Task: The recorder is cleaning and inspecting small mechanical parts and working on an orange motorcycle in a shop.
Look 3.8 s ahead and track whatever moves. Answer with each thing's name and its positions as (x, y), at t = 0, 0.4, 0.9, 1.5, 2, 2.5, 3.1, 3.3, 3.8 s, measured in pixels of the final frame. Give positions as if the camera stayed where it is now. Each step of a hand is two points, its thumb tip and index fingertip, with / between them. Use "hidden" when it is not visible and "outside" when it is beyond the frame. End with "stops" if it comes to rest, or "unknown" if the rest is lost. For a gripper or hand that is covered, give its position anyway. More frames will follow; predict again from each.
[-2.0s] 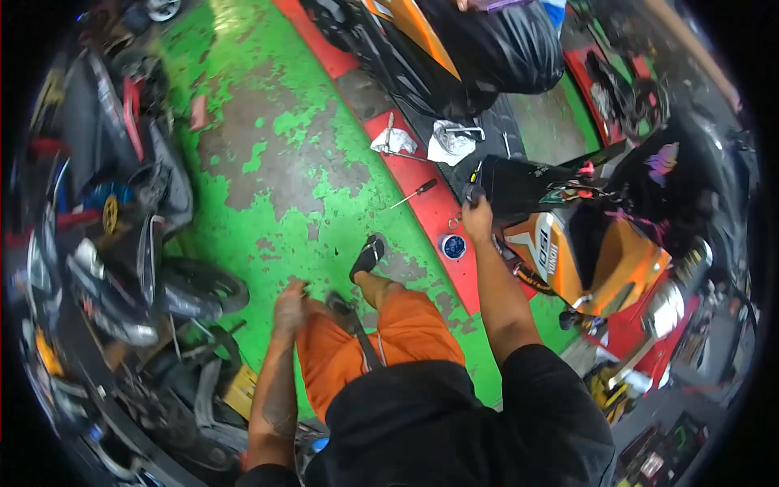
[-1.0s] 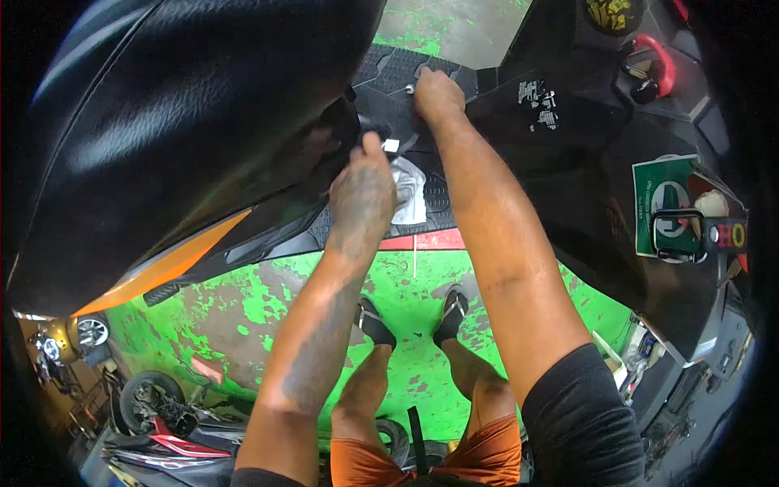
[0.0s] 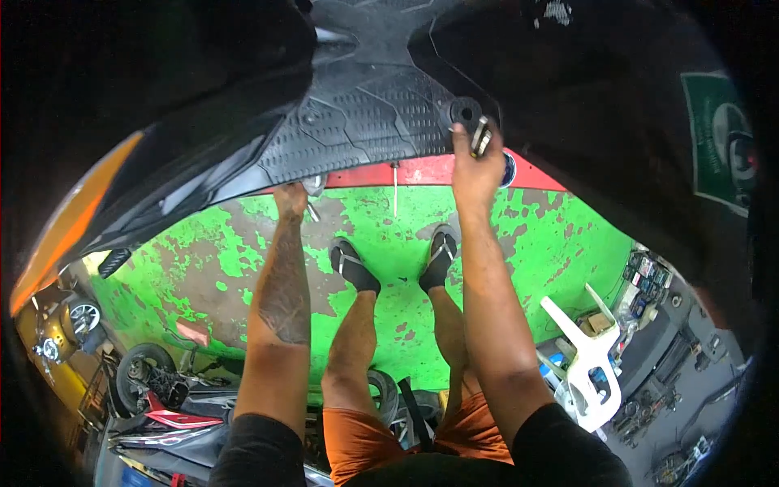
blue grease can: (506, 169) (506, 169) (506, 169) (506, 169) (506, 169) (498, 161) (601, 327) (617, 351) (623, 333)
stained white rag: (314, 185) (334, 176) (361, 165) (361, 165) (358, 168) (392, 321) (487, 411) (555, 423) (721, 327)
silver wrench: (481, 136) (458, 187) (462, 167) (535, 169) (525, 181) hidden hidden hidden hidden
black-handled screwdriver: (396, 185) (396, 185) (415, 162) (346, 161) hidden hidden hidden hidden hidden
metal socket wrench: (313, 212) (313, 212) (313, 212) (313, 212) (339, 182) (381, 330) (616, 396) (678, 399) hidden
left hand: (280, 171)/(286, 161) (338, 175)/(325, 168) (412, 169)/(392, 162) (343, 166)/(326, 159) (338, 177)/(328, 157) (393, 341)/(368, 333) (489, 428)/(474, 421) (550, 437)/(548, 429) (709, 340)/(725, 321)
right hand: (463, 123)/(489, 113) (452, 183)/(457, 174) (447, 168)/(450, 159) (525, 163)/(525, 163) (507, 176)/(530, 160) (496, 187)/(521, 148) (597, 350)/(619, 323) (613, 373)/(633, 353) (627, 347)/(633, 342)

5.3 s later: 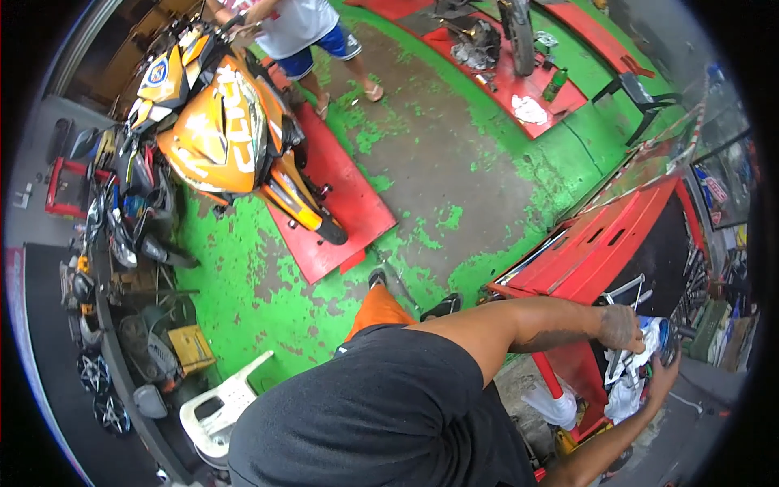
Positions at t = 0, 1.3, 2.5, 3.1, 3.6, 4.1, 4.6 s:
silver bearing ring: (288, 203) (288, 203) (294, 206) (299, 201) (286, 218) (269, 240) (249, 269)
left hand: (621, 346)/(628, 342) (241, 359)/(237, 355) (248, 253)/(249, 249) (248, 252)/(250, 249) (238, 270)/(245, 271) (207, 243)/(208, 236) (204, 210)/(208, 203)
right hand: (657, 353)/(670, 347) (315, 293)/(319, 281) (296, 209)/(299, 207) (300, 204)/(305, 201) (246, 239)/(251, 243) (217, 233)/(222, 231) (244, 266)/(253, 270)

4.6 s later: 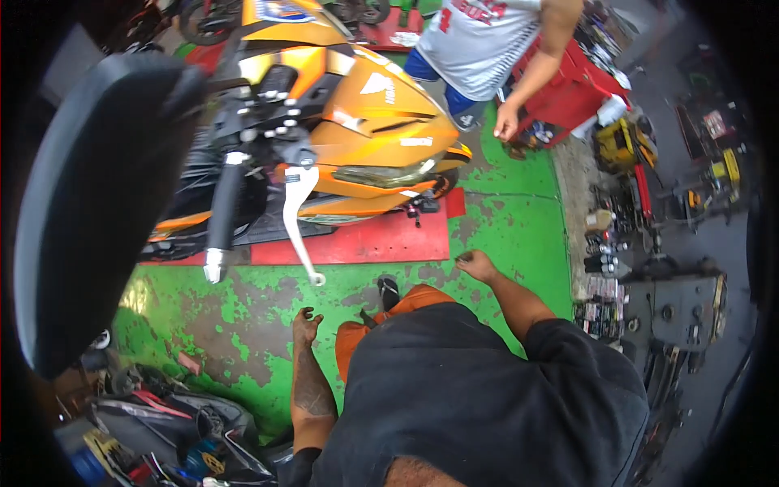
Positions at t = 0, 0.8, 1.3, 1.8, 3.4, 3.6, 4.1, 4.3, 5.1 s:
black spool-shaped container cap: hidden hidden (287, 275) (332, 308) (592, 278) (612, 248) (618, 189) (620, 170) (622, 173)
silver bearing ring: (463, 258) (368, 267) (294, 273) (292, 295) (613, 266) (633, 233) (639, 169) (634, 155) (639, 160)
blue-handled pliers: (159, 159) (159, 159) (159, 159) (159, 159) (543, 119) (567, 49) (587, 37) stops
left hand: (319, 319)/(308, 312) (325, 215)/(322, 205) (295, 286)/(294, 259) (187, 184)/(174, 171) (548, 132)/(539, 136) (583, 60)/(570, 57) (625, 176)/(634, 167) (624, 178)/(632, 166) (627, 182)/(627, 166)
right hand: (453, 266)/(457, 262) (417, 346)/(419, 345) (338, 280)/(333, 281) (341, 278)/(337, 277) (601, 279)/(596, 275) (623, 250)/(618, 247) (624, 181)/(620, 180) (618, 162)/(613, 161) (623, 158)/(618, 158)

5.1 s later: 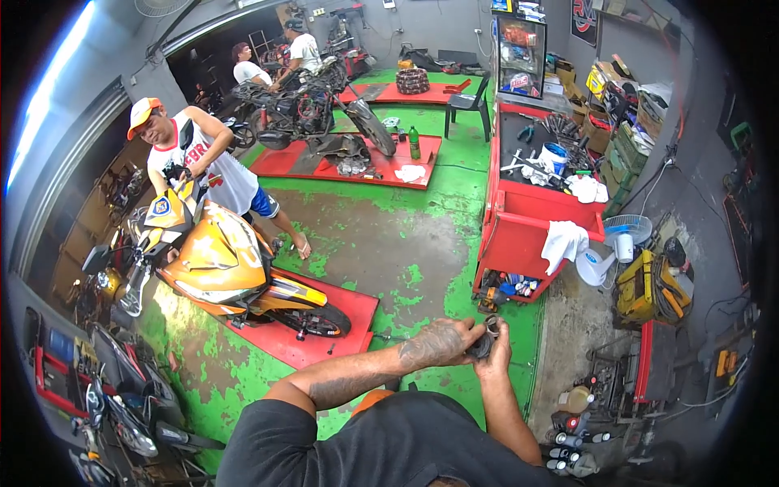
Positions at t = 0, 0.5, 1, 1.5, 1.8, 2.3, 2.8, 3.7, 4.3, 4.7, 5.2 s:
black spool-shaped container cap: (480, 345) (468, 329) (470, 331) (471, 333) (468, 319) (461, 307) (467, 321) (450, 319) (465, 337) (458, 329) (410, 349)
clear plastic container cup: hidden hidden hidden hidden (484, 330) (485, 337) (482, 344) (484, 332) (473, 331) (465, 329) (414, 352)
silver bearing ring: (493, 325) (492, 312) (499, 311) (496, 312) (501, 311) (497, 310) (489, 315) hidden hidden hidden hidden
left hand: (465, 361)/(478, 335) (477, 339)/(464, 319) (476, 350)/(476, 318) (469, 350)/(485, 317) (472, 339)/(476, 305) (465, 320)/(465, 290) (467, 325)/(464, 308) (445, 324)/(453, 305) (463, 350)/(467, 316) (454, 349)/(453, 314) (404, 367)/(403, 337)
right hand: (503, 320)/(492, 320) (498, 308)/(489, 308) (501, 307)/(492, 308) (502, 309)/(493, 310) (509, 306)/(498, 306) (493, 311)/(488, 310) (483, 315)/(481, 317) (503, 300)/(492, 307) (486, 310)/(476, 307) (483, 309)/(465, 314) (423, 325)/(408, 338)

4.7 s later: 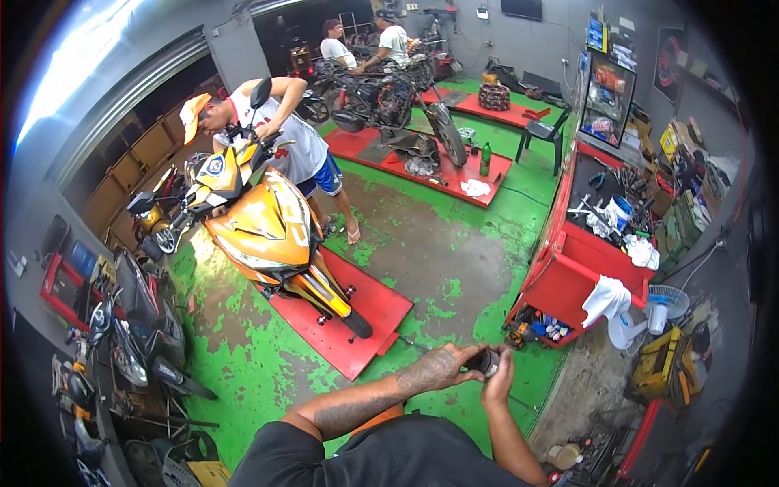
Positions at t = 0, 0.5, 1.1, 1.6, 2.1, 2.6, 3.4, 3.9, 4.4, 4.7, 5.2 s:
black spool-shaped container cap: (483, 362) (431, 368) (255, 361) (213, 335) (216, 305) (265, 296) (286, 265) hidden hidden hidden hidden
clear plastic container cup: (491, 365) (435, 373) (252, 361) (211, 333) (212, 300) hidden hidden hidden hidden hidden hidden
left hand: (475, 382)/(484, 347) (422, 386)/(430, 358) (241, 366)/(239, 353) (203, 330)/(201, 332) (203, 301)/(201, 292) (258, 299)/(258, 289) (240, 329)/(240, 325) (222, 342)/(222, 337) (256, 360)/(258, 360) (318, 357)/(320, 353) (374, 316)/(376, 313)
right hand: (512, 349)/(495, 349) (451, 349)/(433, 357) (263, 341)/(262, 353) (216, 319)/(215, 328) (222, 292)/(219, 301) (282, 387)/(292, 395) (249, 412)/(261, 414) (282, 433)/(295, 439) (322, 462)/(329, 467) (349, 472)/(354, 478) (542, 336)/(550, 334)

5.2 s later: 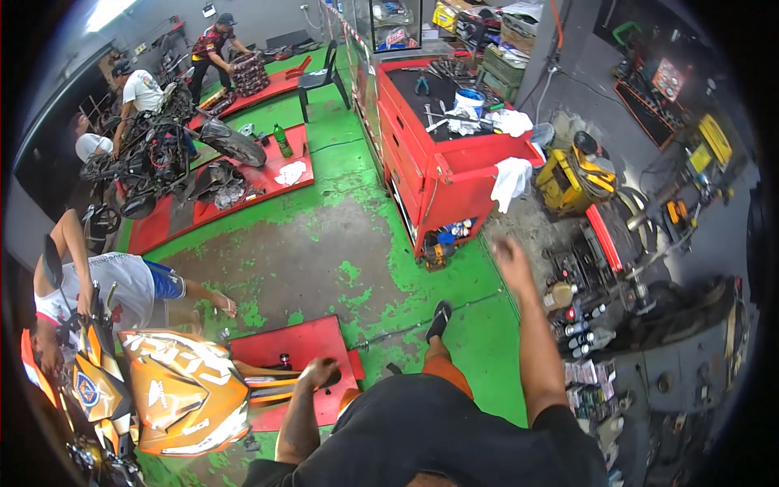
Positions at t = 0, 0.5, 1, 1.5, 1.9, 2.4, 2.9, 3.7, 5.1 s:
stained white rag: (464, 123) (464, 123) (455, 79) (450, 52) (361, 227) (343, 256) (408, 126) (418, 163) (331, 206)
crumpled white rag: hidden hidden (458, 128) (461, 124) (464, 122) (466, 88) (407, 125) (419, 154) (332, 203)
left hand: (339, 365)/(335, 359) (368, 415)/(366, 416) (352, 367)/(350, 369) (396, 128)/(395, 125) (337, 207)/(349, 215) (321, 237)/(332, 241) (398, 133)/(387, 129) (409, 160)/(394, 158) (315, 236)/(291, 226)
right hand: (496, 251)/(498, 244) (467, 114)/(458, 110) (460, 60)/(458, 57) (450, 52)/(440, 51) (465, 136)/(465, 131) (474, 57)/(469, 60) (425, 135)/(399, 140) (400, 143)/(379, 162) (328, 177)/(316, 195)

